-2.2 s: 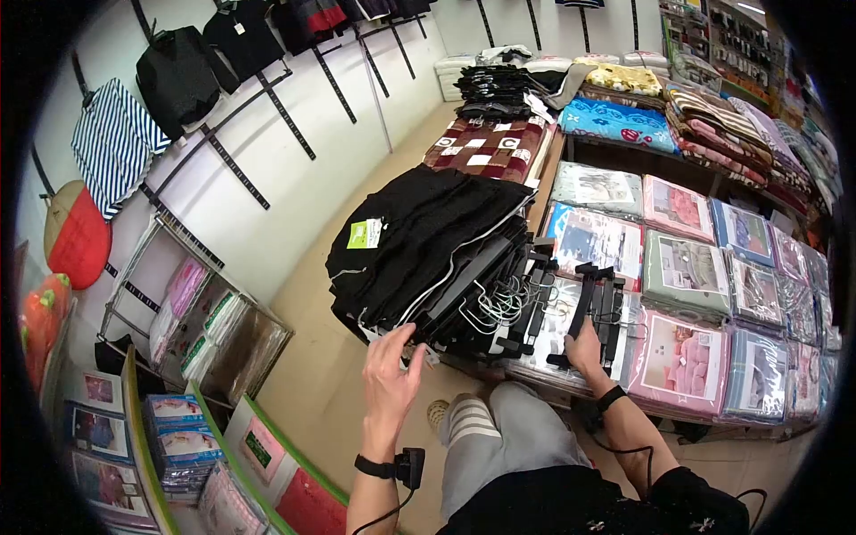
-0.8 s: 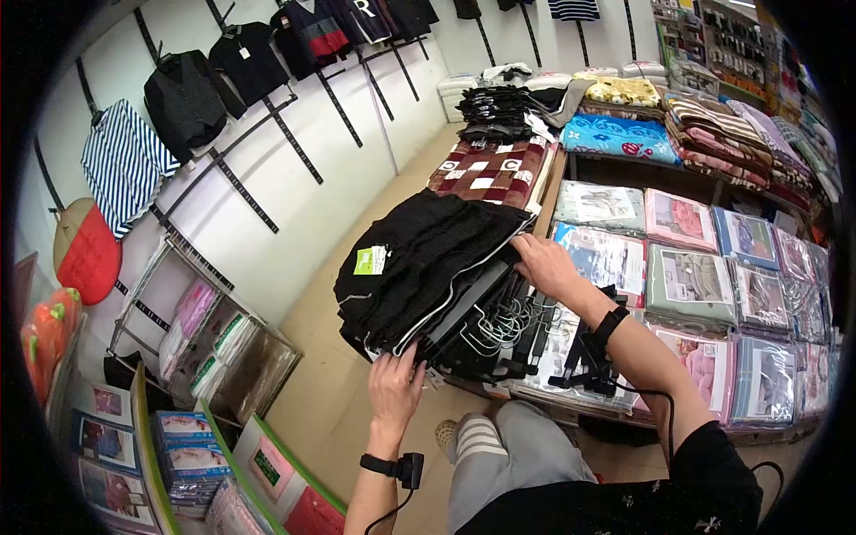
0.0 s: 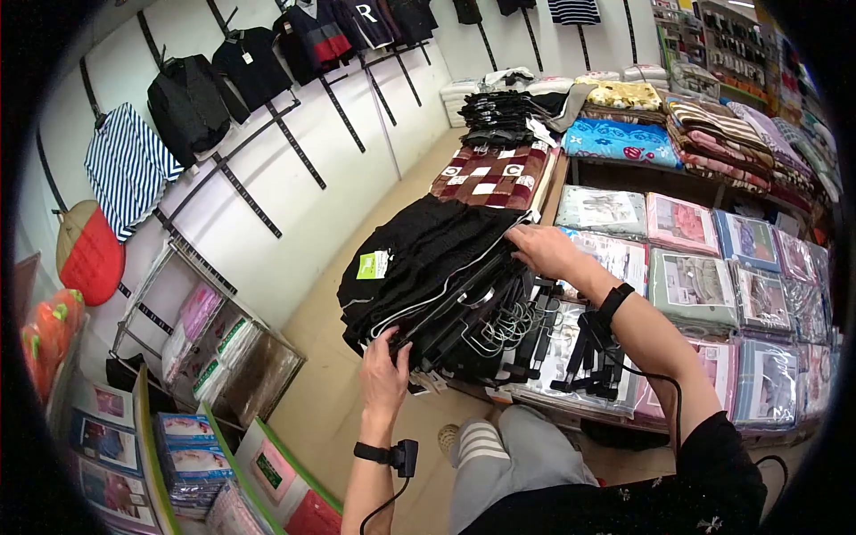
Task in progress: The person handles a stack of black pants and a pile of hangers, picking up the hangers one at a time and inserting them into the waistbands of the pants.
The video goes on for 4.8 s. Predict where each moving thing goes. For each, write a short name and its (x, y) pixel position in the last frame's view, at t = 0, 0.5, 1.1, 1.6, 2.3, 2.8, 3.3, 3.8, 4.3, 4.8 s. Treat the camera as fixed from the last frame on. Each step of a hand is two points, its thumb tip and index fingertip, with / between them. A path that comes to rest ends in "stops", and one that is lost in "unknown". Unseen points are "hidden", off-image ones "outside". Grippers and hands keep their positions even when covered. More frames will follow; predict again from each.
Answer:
black clip hanger: (457, 297) (462, 302) (577, 361) (592, 327) (581, 325) (579, 340) stops
black clip hanger: hidden hidden hidden hidden (470, 318) (470, 314) (463, 307) (461, 309) (495, 340) (605, 377)
left hand: (408, 346)/(393, 329) (412, 358)/(401, 338) (529, 418)/(526, 394) (512, 420)/(505, 393) (417, 372)/(415, 353) (411, 374)/(408, 360) (406, 366)/(390, 354) (408, 364)/(394, 358) (446, 403)/(433, 389) (547, 448)/(548, 426)
right hand: (516, 256)/(514, 239) (522, 259)/(523, 245) (586, 389)/(584, 372) (574, 356)/(578, 360) (564, 359)/(572, 347) (523, 279)/(522, 260) (515, 268)/(508, 256) (510, 269)/(511, 264) (562, 286)/(550, 258) (565, 406)/(563, 402)

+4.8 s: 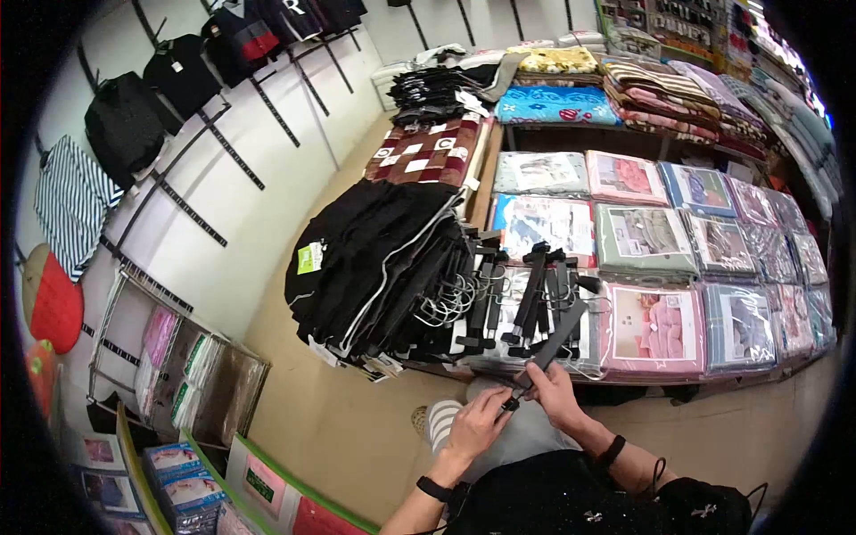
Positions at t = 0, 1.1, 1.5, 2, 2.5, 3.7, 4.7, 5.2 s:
black clip hanger: (558, 337) (532, 284) (528, 292) (528, 292) (528, 292) (528, 292) hidden hidden
black clip hanger: hidden (410, 293) (406, 280) (398, 271) (402, 278) (557, 337) (539, 287) hidden
left hand: (513, 417)/(509, 395) (380, 363)/(368, 337) (365, 351)/(350, 329) (355, 336)/(339, 319) (359, 344)/(345, 329) (510, 409)/(511, 383) (390, 355)/(374, 333) (337, 324)/(335, 304)
right hand: (524, 372)/(522, 368) (508, 309)/(513, 303) (459, 243)/(451, 217) (452, 228)/(444, 217) (455, 233)/(449, 226) (521, 365)/(519, 361) (525, 326)/(536, 298) (446, 258)/(433, 241)

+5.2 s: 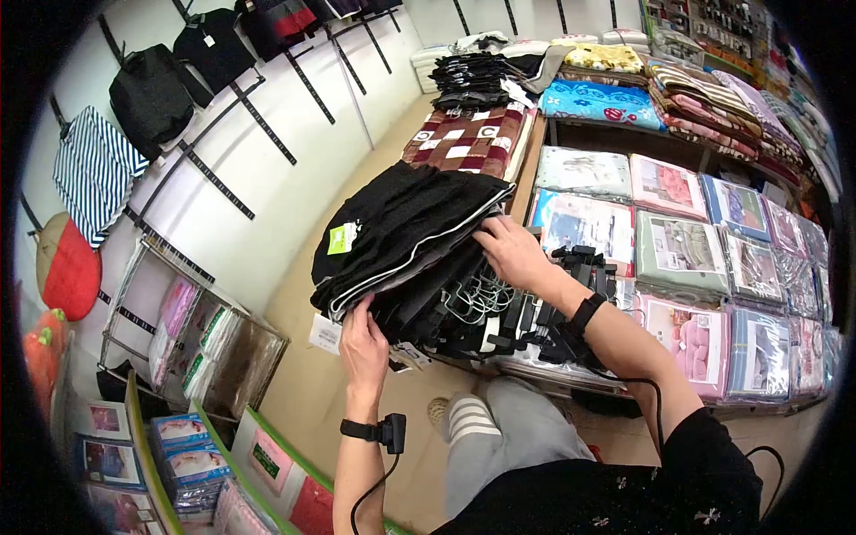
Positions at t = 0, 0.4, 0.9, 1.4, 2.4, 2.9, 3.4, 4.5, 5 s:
black clip hanger: hidden hidden (437, 284) (427, 269) (591, 350) (590, 296) (580, 294) hidden hidden
left hand: (369, 316)/(369, 295) (409, 337)/(385, 312) (394, 341)/(382, 323) (375, 319)/(362, 304) (538, 403)/(537, 377) (424, 346)/(413, 328) (397, 320)/(389, 307) (374, 322)/(366, 302) (382, 330)/(372, 313)
right hand: (490, 255)/(478, 235) (499, 249)/(483, 235) (493, 245)/(484, 233) (488, 223)/(469, 208) (569, 368)/(563, 366) (578, 306)/(573, 314) (572, 317)/(580, 317) (479, 238)/(469, 231) (479, 237)/(480, 234)

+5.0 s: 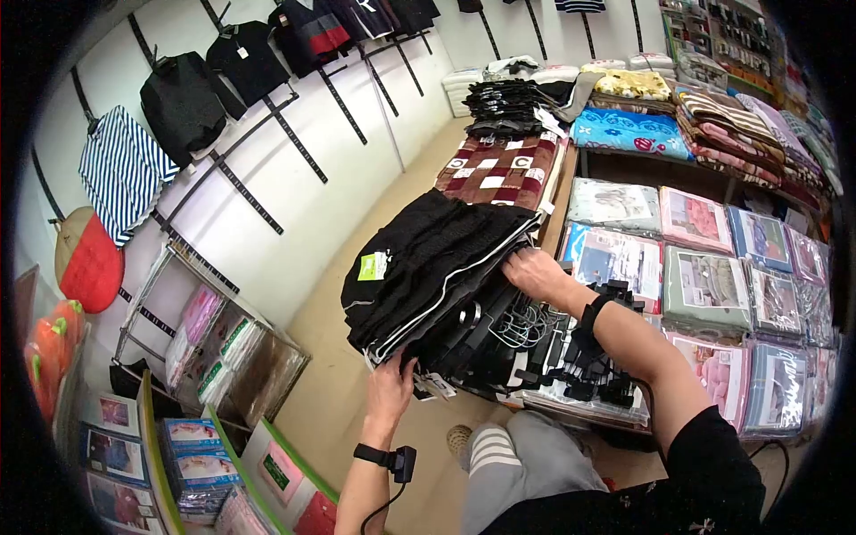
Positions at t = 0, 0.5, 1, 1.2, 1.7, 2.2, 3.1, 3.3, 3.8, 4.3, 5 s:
black clip hanger: (463, 310) (507, 338) (611, 372) (618, 340) (617, 326) (623, 337) hidden hidden hidden (632, 327) hidden
black clip hanger: hidden hidden hidden hidden hidden hidden (485, 317) (482, 312) (481, 313) (545, 339) (631, 319)
left hand: (413, 362)/(404, 345) (461, 403)/(452, 380) (562, 444)/(565, 418) (539, 435)/(531, 407) (450, 385)/(432, 359) (437, 374)/(433, 347) (439, 366)/(433, 351) (435, 356)/(423, 340) (440, 354)/(426, 340) (499, 411)/(488, 394) (467, 390)/(450, 357)
right hand: (514, 274)/(515, 271) (570, 286)/(554, 263) (576, 403)/(578, 395) (588, 384)/(589, 379) (601, 359)/(621, 340) (609, 355)/(615, 344) (531, 268)/(530, 264) (529, 267)/(530, 263) (528, 266)/(529, 262) (587, 341)/(598, 314) (614, 347)/(611, 350)

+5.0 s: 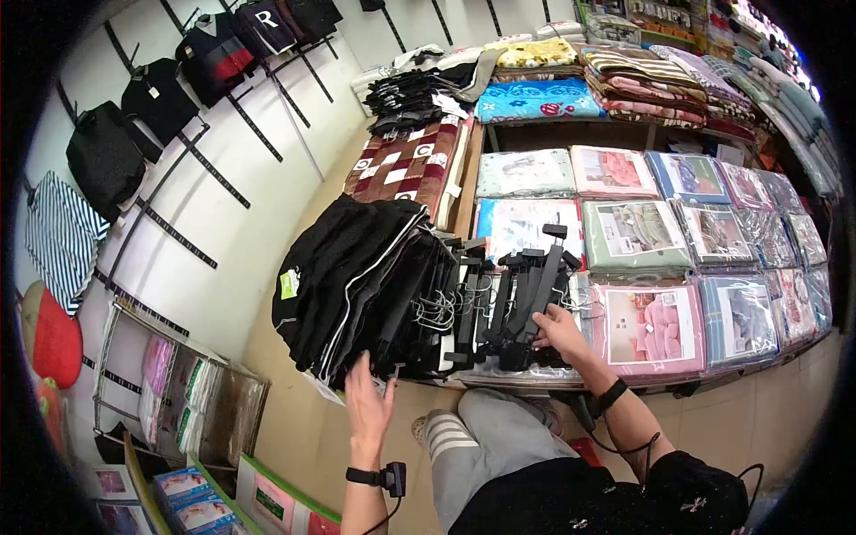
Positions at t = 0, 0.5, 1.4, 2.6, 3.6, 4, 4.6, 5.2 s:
black clip hanger: (546, 282) (533, 295) hidden hidden hidden hidden hidden hidden
black clip hanger: hidden hidden (394, 301) (418, 319) (567, 297) (554, 299) (549, 295) (547, 286)
left hand: (392, 383)/(366, 354) (387, 366)/(370, 344) (371, 353)/(353, 337) (406, 379)/(386, 360) (464, 450)/(452, 432) (432, 457)/(423, 443) (388, 375)/(367, 352) (339, 351)/(336, 345)
right hand: (533, 314)/(532, 317) (527, 321)/(544, 306) (438, 255)/(428, 243) (466, 255)/(450, 240) (562, 317)/(561, 309) (545, 318)/(551, 324) (551, 321)/(558, 322) (441, 288)/(438, 282)

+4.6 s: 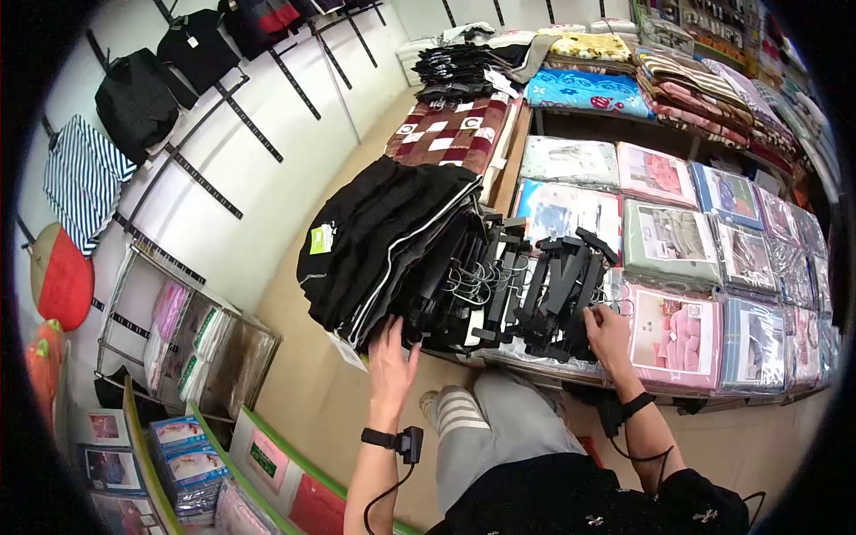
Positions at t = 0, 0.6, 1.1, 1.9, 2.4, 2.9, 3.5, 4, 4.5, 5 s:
black clip hanger: hidden hidden hidden (442, 261) (438, 259) (437, 257) (437, 255) (437, 257) (520, 326) (584, 344)
left hand: (416, 343)/(398, 316) (369, 312)/(366, 306) (364, 309)/(362, 303) (427, 319)/(411, 293) (412, 309)/(398, 293) (413, 309)/(397, 292) (409, 309)/(395, 294) (410, 308)/(397, 295) (470, 393)/(459, 370) (542, 407)/(538, 382)
right hand: (586, 311)/(592, 313) (484, 260)/(481, 253) (476, 234)/(468, 218) (479, 227)/(473, 220) (479, 227)/(480, 223) (478, 224)/(478, 225) (484, 210)/(483, 204) (489, 208)/(489, 205) (562, 302)/(585, 256) (562, 386)/(561, 356)

